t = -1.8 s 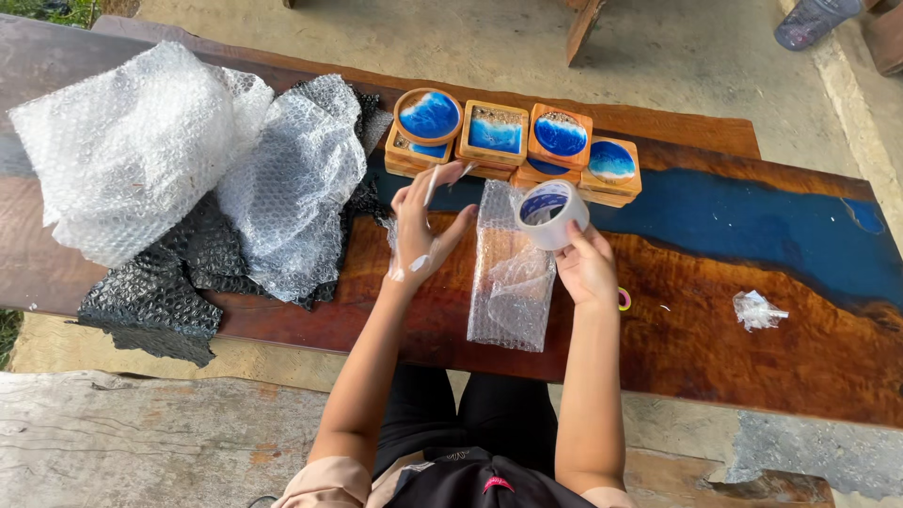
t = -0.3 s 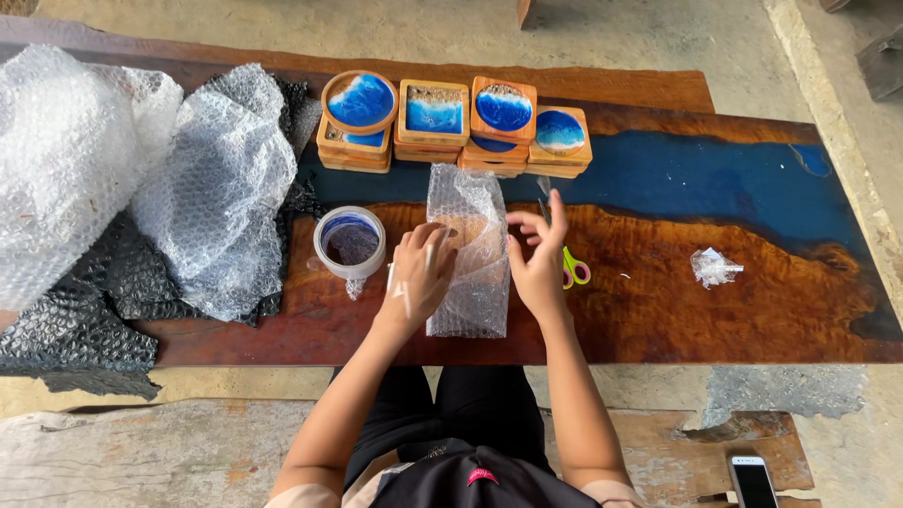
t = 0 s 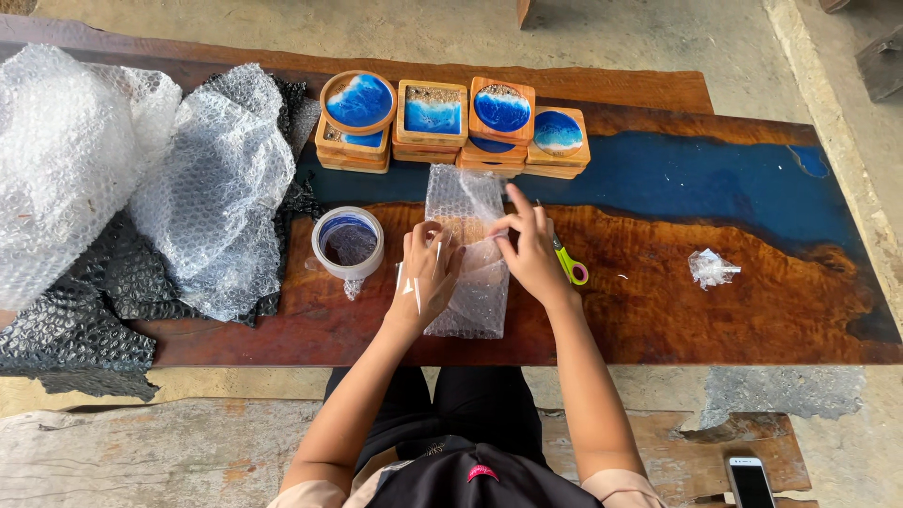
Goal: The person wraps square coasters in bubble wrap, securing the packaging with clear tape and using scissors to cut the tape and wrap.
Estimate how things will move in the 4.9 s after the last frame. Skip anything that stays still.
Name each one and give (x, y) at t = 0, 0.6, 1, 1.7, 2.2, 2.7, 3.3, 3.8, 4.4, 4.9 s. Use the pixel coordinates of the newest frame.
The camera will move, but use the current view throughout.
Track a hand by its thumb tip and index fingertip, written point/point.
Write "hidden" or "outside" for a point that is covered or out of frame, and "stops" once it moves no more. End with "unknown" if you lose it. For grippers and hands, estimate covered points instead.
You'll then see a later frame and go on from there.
left hand: (461, 252)/(450, 250) (459, 287)/(472, 254) (455, 256)/(450, 245) (455, 266)/(447, 262) (462, 280)/(455, 267) (469, 289)/(457, 263) (466, 294)/(436, 264) (476, 260)/(455, 224) (470, 241)/(465, 222) (457, 257)/(448, 247)
right hand: (497, 238)/(511, 184) (497, 246)/(531, 209) (477, 249)/(502, 219) (481, 285)/(516, 243) (488, 279)/(511, 243) (457, 269)/(475, 219) (455, 261)/(467, 216) (500, 275)/(533, 245) (481, 297)/(520, 260) (495, 267)/(515, 237)

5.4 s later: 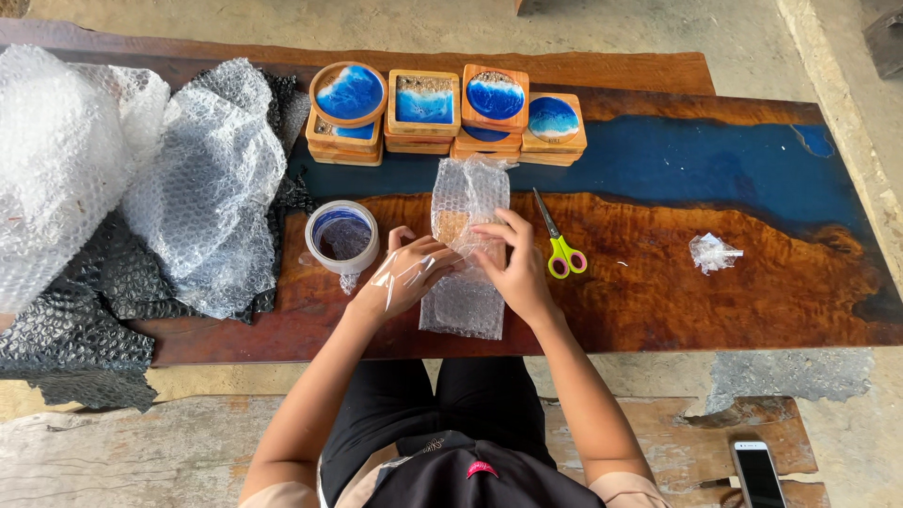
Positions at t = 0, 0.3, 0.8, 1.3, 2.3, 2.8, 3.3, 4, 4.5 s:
square wooden coaster in bubble wrap: (467, 246) (470, 243) (467, 243) (468, 242) (465, 229) (464, 225) (464, 210) stops
left hand: (452, 267)/(453, 268) (452, 272)/(452, 273) (452, 282)/(445, 280) (445, 304)/(445, 287) (449, 291)/(450, 260) (450, 281)/(444, 255) (451, 283)/(447, 242) (440, 261)/(443, 250) (435, 263)/(449, 240)
right hand: (475, 255)/(499, 210) (481, 318)/(490, 282) (474, 339)/(481, 303) (491, 334)/(502, 316) (501, 281)/(498, 274) (491, 297)/(492, 286) (500, 249)/(502, 250) (488, 270)/(486, 247) (480, 268)/(480, 256)

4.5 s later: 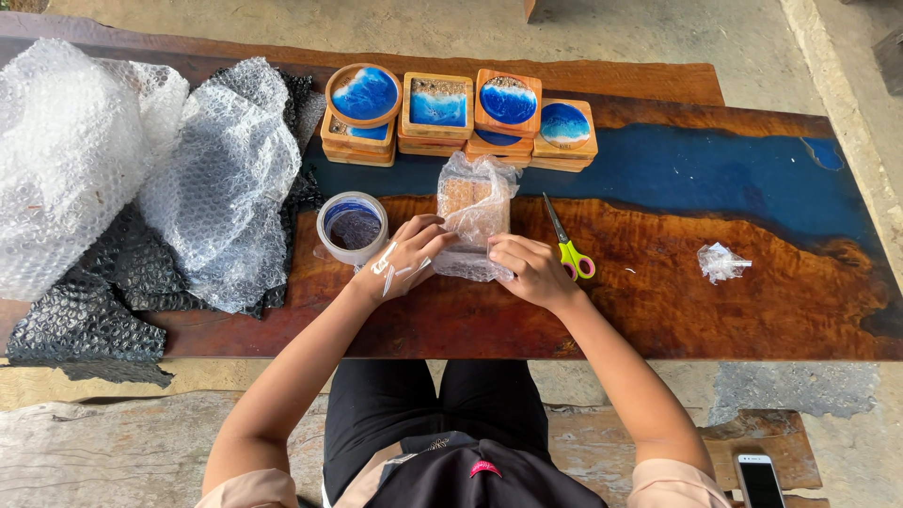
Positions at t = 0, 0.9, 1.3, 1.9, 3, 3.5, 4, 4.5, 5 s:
square wooden coaster in bubble wrap: (474, 216) (472, 215) (473, 219) (470, 227) (473, 223) (474, 229) (477, 231) (480, 233) (484, 238)
left hand: (443, 263)/(458, 240) (450, 265)/(448, 232) (447, 264)/(450, 230) (441, 271)/(445, 237) (436, 271)/(449, 253) (443, 281)/(450, 232) (445, 283)/(452, 236) (466, 271)/(465, 225) (476, 262)/(473, 236)
right hand: (488, 269)/(489, 257) (459, 260)/(470, 236) (440, 296)/(454, 294) (334, 318)/(311, 274) (480, 279)/(486, 249) (469, 213)/(473, 190) (467, 215)/(475, 198) (527, 208)/(554, 181) (493, 216)/(519, 184)

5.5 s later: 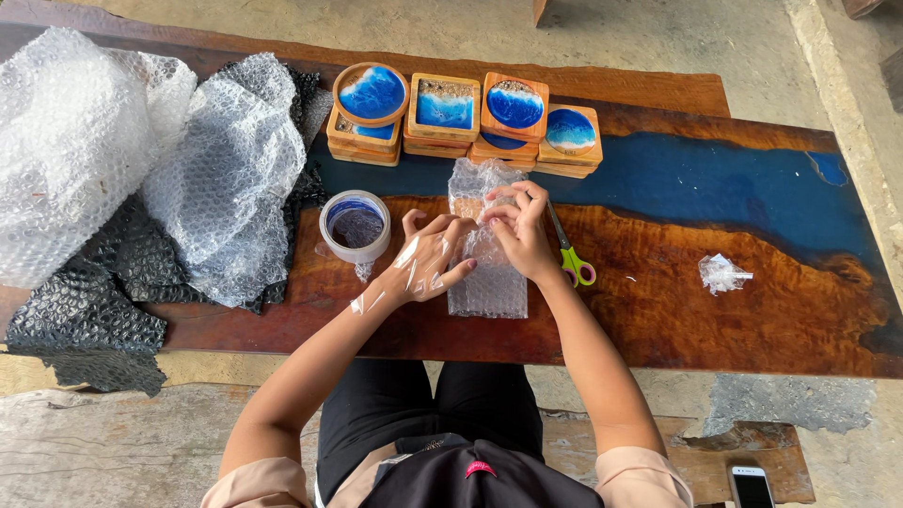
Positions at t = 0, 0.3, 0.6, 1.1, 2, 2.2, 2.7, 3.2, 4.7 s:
square wooden coaster in bubble wrap: (487, 237) (488, 236) (487, 237) (489, 236) (490, 233) (490, 232) (487, 225) (485, 219) (486, 215)
left hand: (474, 264)/(471, 231) (478, 274)/(477, 241) (472, 269)/(468, 242) (469, 257)/(466, 228) (469, 267)/(471, 225) (469, 266)/(472, 229) (467, 263)/(471, 247) (479, 294)/(471, 256) (474, 264)/(462, 251)
right hand: (496, 220)/(514, 186) (503, 217)/(517, 188) (506, 217)/(519, 188) (482, 236)/(506, 195) (512, 313)/(532, 302) (511, 305)/(530, 311) (520, 278)/(533, 291) (513, 256)/(524, 251) (508, 246)/(545, 237)

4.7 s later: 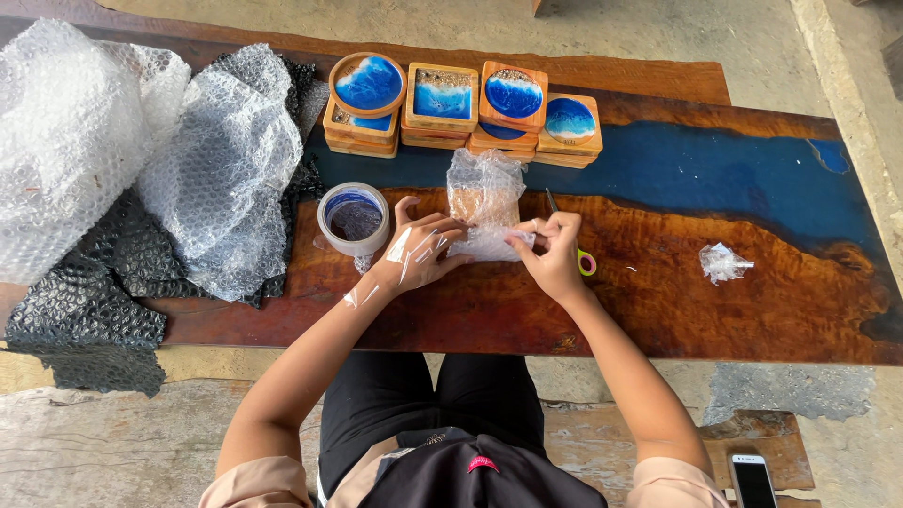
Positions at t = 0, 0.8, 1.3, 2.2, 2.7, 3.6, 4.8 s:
left hand: (472, 257)/(460, 244) (464, 235)/(465, 214) (482, 241)/(491, 230) (476, 229)/(476, 202) (475, 229)/(473, 207) stops
right hand: (507, 239)/(543, 229) (504, 222)/(534, 207) (506, 221)/(545, 202) (506, 219)/(547, 200) (508, 209)/(503, 207) (474, 239)/(495, 212) (482, 226)/(497, 215)

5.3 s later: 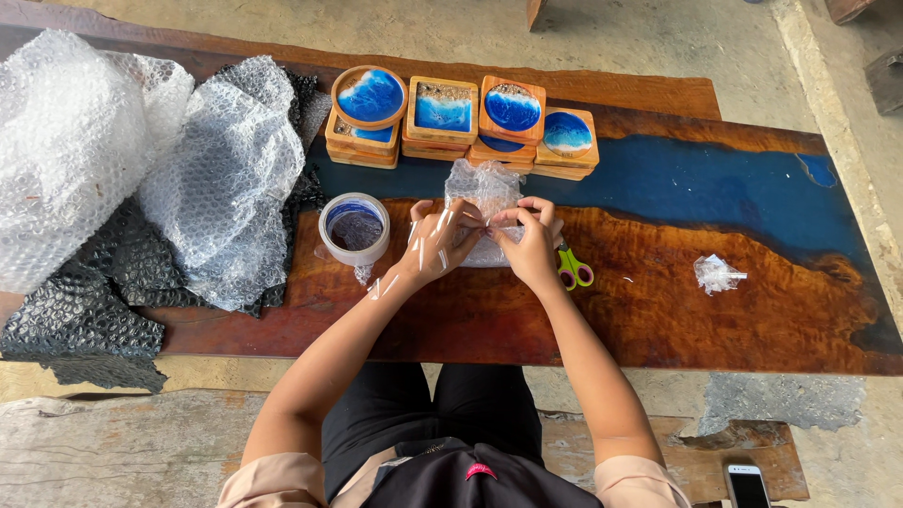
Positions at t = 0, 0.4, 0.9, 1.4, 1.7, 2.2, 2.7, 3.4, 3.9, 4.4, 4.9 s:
square wooden coaster in bubble wrap: (483, 213) (483, 212) (484, 213) (485, 212) (486, 211) (489, 211) (504, 212) (508, 231) (490, 205) (487, 204) (481, 205)
left hand: (477, 236)/(477, 219) (482, 237)/(475, 216) (482, 239)/(472, 203) (483, 235)/(474, 204) (460, 210)/(450, 183) (467, 206)/(446, 171) (490, 212)/(482, 188) (497, 218)/(493, 220) (473, 200)/(470, 196) (474, 204)/(469, 200) (471, 206)/(467, 203)
right hand: (487, 231)/(500, 224) (489, 226)/(497, 224) (492, 218)/(510, 205) (490, 216)/(518, 197) (523, 195)/(540, 193) (526, 197)/(531, 198) (547, 193)/(560, 174) (543, 189)/(571, 197) (549, 196)/(554, 194) (529, 205)/(532, 199) (489, 229)/(495, 213)

